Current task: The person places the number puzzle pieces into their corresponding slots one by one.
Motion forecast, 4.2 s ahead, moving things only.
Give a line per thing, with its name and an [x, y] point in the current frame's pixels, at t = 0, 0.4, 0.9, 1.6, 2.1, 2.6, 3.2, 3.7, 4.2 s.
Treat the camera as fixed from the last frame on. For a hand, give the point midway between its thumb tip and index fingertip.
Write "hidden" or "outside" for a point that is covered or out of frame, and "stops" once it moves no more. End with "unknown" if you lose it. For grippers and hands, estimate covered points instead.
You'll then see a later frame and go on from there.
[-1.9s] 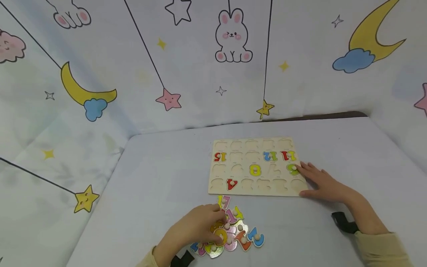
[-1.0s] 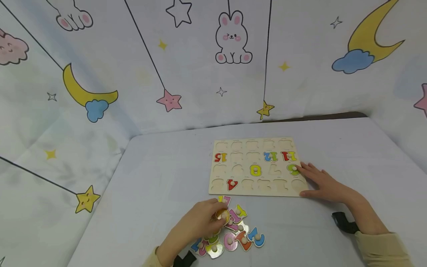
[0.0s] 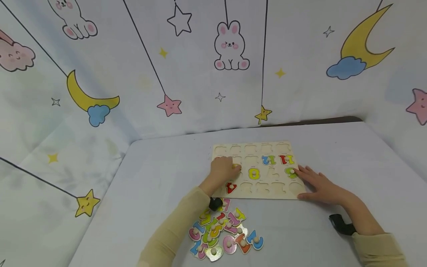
red and green number 18 piece: [221, 219] [221, 219] [221, 219] [221, 219] [220, 222] [219, 230] [219, 222] [221, 207] hidden
left hand: [236, 169] [236, 175] [234, 183] [226, 222] [222, 228] [220, 226] [219, 222] [221, 211] [239, 222]

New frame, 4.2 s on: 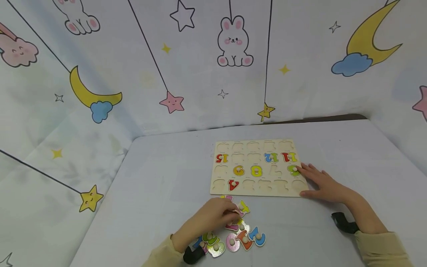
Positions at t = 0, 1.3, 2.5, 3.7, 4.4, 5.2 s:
red and green number 18 piece: hidden [225, 167] [249, 144] [255, 147] stops
yellow and pink number 17 piece: [227, 197] [227, 197] [227, 197] [227, 197] [227, 197] [224, 206]
left hand: [241, 219] [231, 167] [254, 141] [256, 146] [234, 185] [231, 207]

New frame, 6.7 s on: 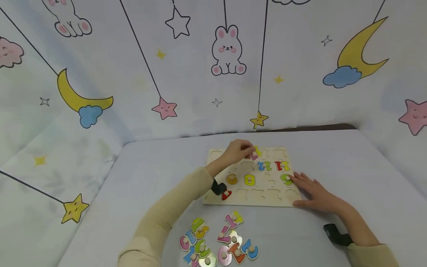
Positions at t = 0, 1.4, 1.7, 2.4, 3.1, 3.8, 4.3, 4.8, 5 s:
pink and yellow number 14 piece: [234, 220] [234, 220] [234, 220] [232, 220] [226, 218] [219, 212] [220, 170] [231, 163] [231, 164]
left hand: [257, 152] [263, 156] [261, 163] [237, 225] [233, 223] [221, 206] [219, 167] [231, 159] [232, 159]

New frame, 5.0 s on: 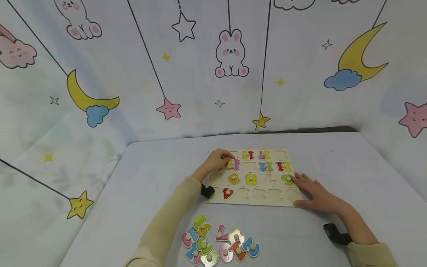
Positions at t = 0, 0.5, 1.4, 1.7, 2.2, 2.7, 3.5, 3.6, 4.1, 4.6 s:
left hand: [234, 159] [234, 161] [235, 164] [234, 166] [234, 168] [237, 167] [236, 166] [235, 165] [226, 157] [235, 165]

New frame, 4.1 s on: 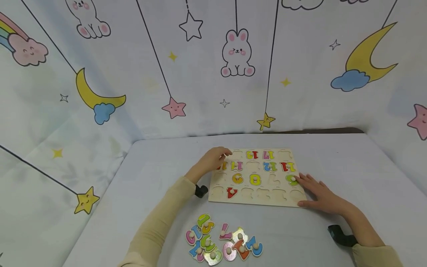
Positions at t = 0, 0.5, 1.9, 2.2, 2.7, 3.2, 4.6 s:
green and orange number 16 piece: [204, 220] [204, 220] [204, 220] [206, 219] [220, 200] [219, 164] [285, 153]
left hand: [230, 156] [239, 165] [210, 224] [211, 226] [218, 199] [221, 165] [290, 149]

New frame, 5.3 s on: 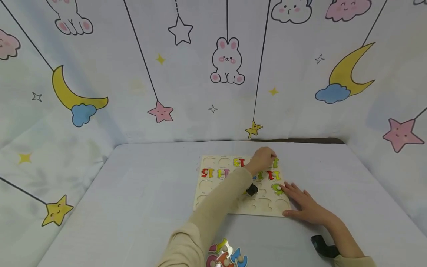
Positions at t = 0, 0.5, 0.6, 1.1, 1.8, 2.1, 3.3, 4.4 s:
pink number 7 piece: [213, 248] [213, 248] [213, 248] [213, 248] [208, 245] [208, 237] [258, 188] [258, 190]
left hand: [278, 158] [275, 163] [275, 165] [263, 187] [213, 248] [216, 243] [263, 182] [260, 196]

